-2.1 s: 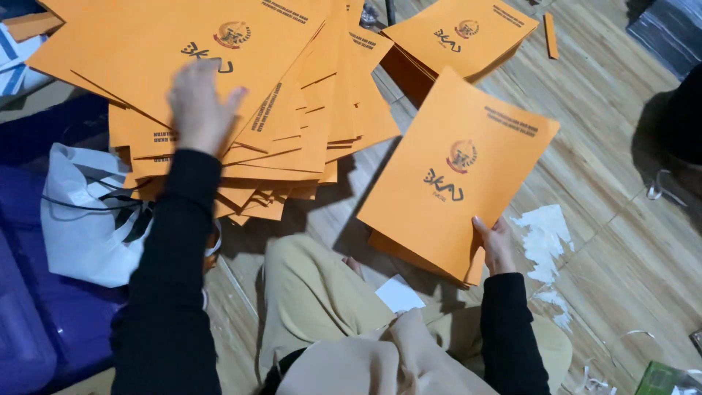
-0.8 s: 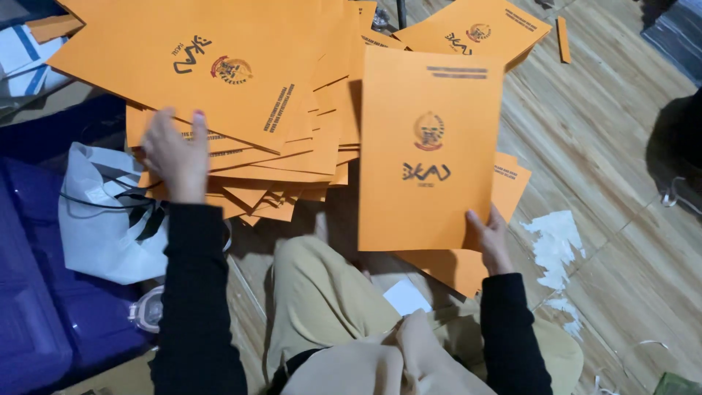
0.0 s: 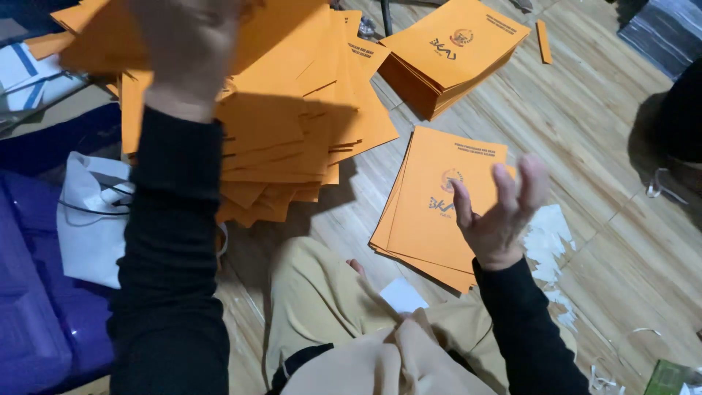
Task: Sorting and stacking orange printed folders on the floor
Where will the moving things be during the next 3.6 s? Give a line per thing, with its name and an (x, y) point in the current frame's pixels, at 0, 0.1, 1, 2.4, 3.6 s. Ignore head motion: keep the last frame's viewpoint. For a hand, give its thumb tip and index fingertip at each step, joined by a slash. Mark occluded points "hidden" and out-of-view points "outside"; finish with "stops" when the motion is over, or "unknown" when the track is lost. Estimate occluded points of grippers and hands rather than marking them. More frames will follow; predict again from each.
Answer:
orange printed folder: hidden hidden (431, 202) (434, 260) hidden
orange printed folder: hidden (215, 82) (210, 73) (452, 153) (436, 198)
orange printed folder: hidden hidden hidden (216, 51) (330, 249)
right hand: (458, 180)/(504, 164) (448, 184)/(557, 154) (470, 235)/(479, 232) (491, 193)/(491, 177) (423, 212)/(380, 216)

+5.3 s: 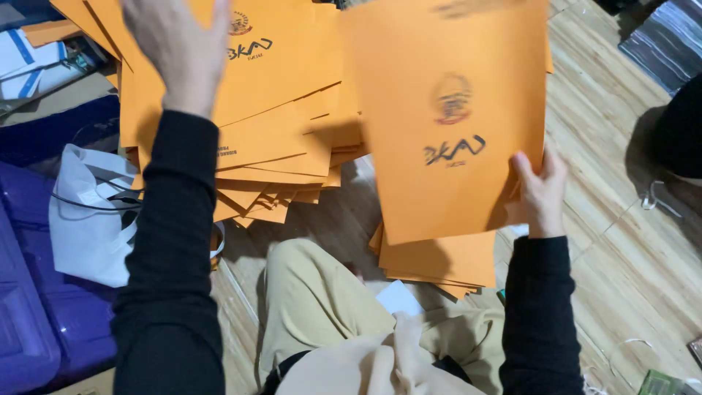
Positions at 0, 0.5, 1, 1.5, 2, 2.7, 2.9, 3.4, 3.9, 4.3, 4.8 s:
orange printed folder: (452, 121) (433, 201) (441, 197) hidden hidden hidden hidden hidden hidden hidden hidden
orange printed folder: (244, 38) (240, 37) (266, 61) (450, 188) (461, 193) (454, 202) (474, 210) (519, 201) (494, 236) (494, 236) hidden
orange printed folder: hidden hidden hidden (221, 92) (221, 92) (221, 92) (222, 90) (217, 95) (237, 237) (401, 224) (452, 219)
left hand: outside (227, 91)/(184, 82) (219, 97)/(186, 79) (369, 238)/(372, 224) (317, 165)/(311, 145) (256, 166)/(213, 148) (242, 169)/(234, 145) (196, 145)/(205, 142) (101, 129)/(100, 115) (318, 100)/(333, 83) (246, 114)/(243, 110)
right hand: (516, 154)/(522, 142) (464, 229)/(473, 232) (494, 211)/(490, 211) (469, 277)/(468, 269) (491, 260)/(496, 255) (489, 259)/(499, 249) (519, 266)/(516, 262) (541, 273)/(544, 267) (480, 214)/(461, 200) (443, 248)/(444, 231) (476, 255)/(499, 251)

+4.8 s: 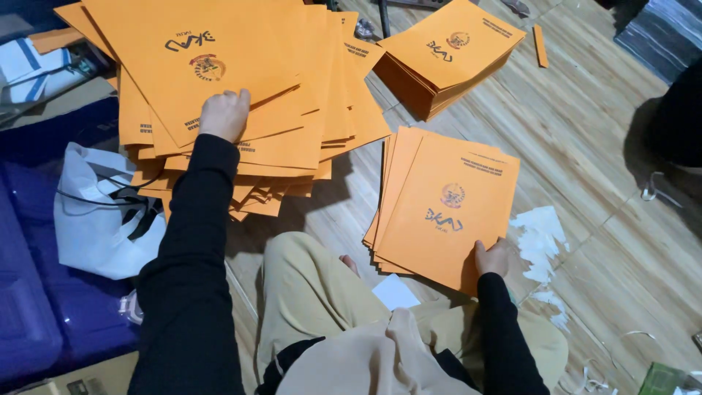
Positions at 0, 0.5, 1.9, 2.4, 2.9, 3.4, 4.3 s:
orange printed folder: (200, 57) (322, 143) (471, 195) (446, 198) (446, 198) (446, 198) hidden
orange printed folder: hidden (222, 64) (224, 64) (291, 84) (354, 275) (390, 230) (438, 194)
orange printed folder: hidden hidden hidden (205, 43) (205, 43) (205, 43) (278, 45)
left hand: (243, 105)/(240, 102) (271, 185)/(273, 192) (304, 105)/(275, 94) (280, 122)/(304, 119) (301, 184)/(319, 194) (262, 102)/(257, 60) (192, 37)/(199, 20)
right hand: (475, 243)/(497, 239) (460, 191)/(464, 181) (426, 246)/(433, 246) (449, 232)/(412, 242) (393, 273)/(387, 258) (431, 250)/(429, 229) (461, 128)/(559, 88)

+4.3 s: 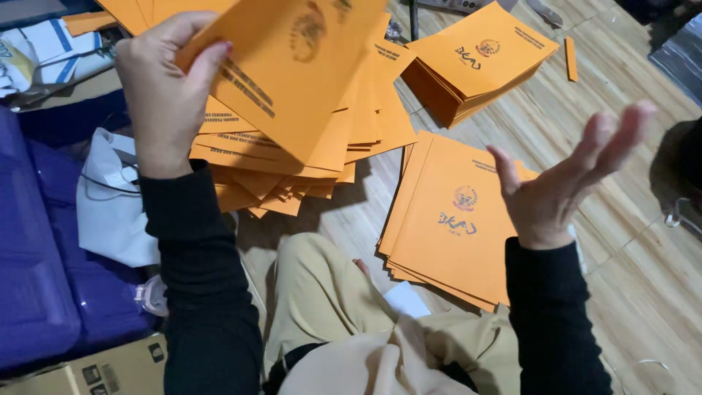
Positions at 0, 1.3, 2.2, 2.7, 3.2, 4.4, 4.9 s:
orange printed folder: (307, 49) (452, 238) stops
orange printed folder: hidden (296, 70) (320, 156) (324, 193) (328, 206) (427, 345) (427, 344)
left hand: (223, 38)/(232, 22) (190, 17)/(176, 18) (258, 104)/(249, 101) (264, 134)/(248, 147) (276, 157)/(264, 151) (409, 307)/(400, 304) (401, 312)/(403, 304)
right hand: (489, 147)/(602, 117) (467, 125)/(519, 81) (409, 156)/(412, 149) (420, 191)/(421, 186) (425, 215)/(425, 207) (456, 329)/(455, 327) (459, 325)/(463, 329)

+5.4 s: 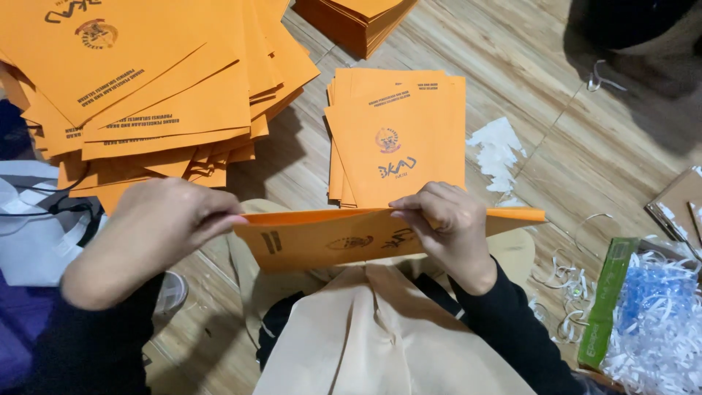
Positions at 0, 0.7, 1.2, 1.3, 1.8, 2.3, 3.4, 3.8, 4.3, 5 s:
orange printed folder: (371, 236) (361, 221) (360, 214) (372, 179) (393, 141) hidden hidden hidden hidden hidden
stack of orange folders: hidden hidden hidden hidden (392, 151) (389, 139) (421, 126) (426, 113) (413, 121) (414, 122)
left hand: (242, 225)/(231, 224) (332, 213)/(311, 219) (297, 151)/(253, 160) (297, 77)/(236, 100) (349, 161)/(325, 157) (355, 136)/(327, 136) (373, 123)/(348, 67) (364, 110)/(339, 61) (377, 125)/(348, 63) (357, 102)/(351, 73)
right hand: (394, 208)/(395, 208) (459, 194)/(459, 193) (497, 192)/(488, 185) (516, 170)/(509, 165) (450, 183)/(471, 172) (419, 146)/(435, 147) (454, 159)/(468, 142) (463, 154)/(485, 129) (453, 173)/(463, 137) (445, 153)/(463, 134)

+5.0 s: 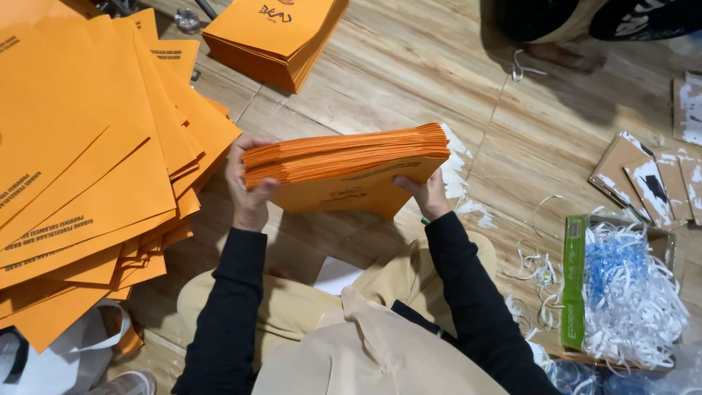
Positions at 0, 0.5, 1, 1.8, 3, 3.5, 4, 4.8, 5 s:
stack of orange folders: (346, 170) (348, 168) (348, 162) (357, 132) (357, 154) (348, 162) stops
orange printed folder: (27, 121) (27, 121) (27, 121) (27, 121) (27, 121) outside (38, 188) (130, 224) (144, 230)
orange printed folder: hidden hidden hidden hidden hidden hidden (151, 142) (249, 182) (316, 86)
left hand: (275, 174)/(266, 140) (262, 155)/(270, 125) (296, 180)/(258, 137) (311, 176)/(302, 172) (302, 200)/(287, 173) (100, 179)/(58, 168) (161, 245)/(151, 251) (90, 304)/(71, 308) (90, 312)/(73, 309)
right hand: (389, 183)/(402, 160) (391, 189)/(399, 165) (394, 189)/(399, 163) (384, 189)/(391, 182) (403, 190)/(423, 187) (332, 181)/(334, 166) (263, 162)/(255, 177) (310, 219)/(302, 213) (393, 172)/(394, 174)

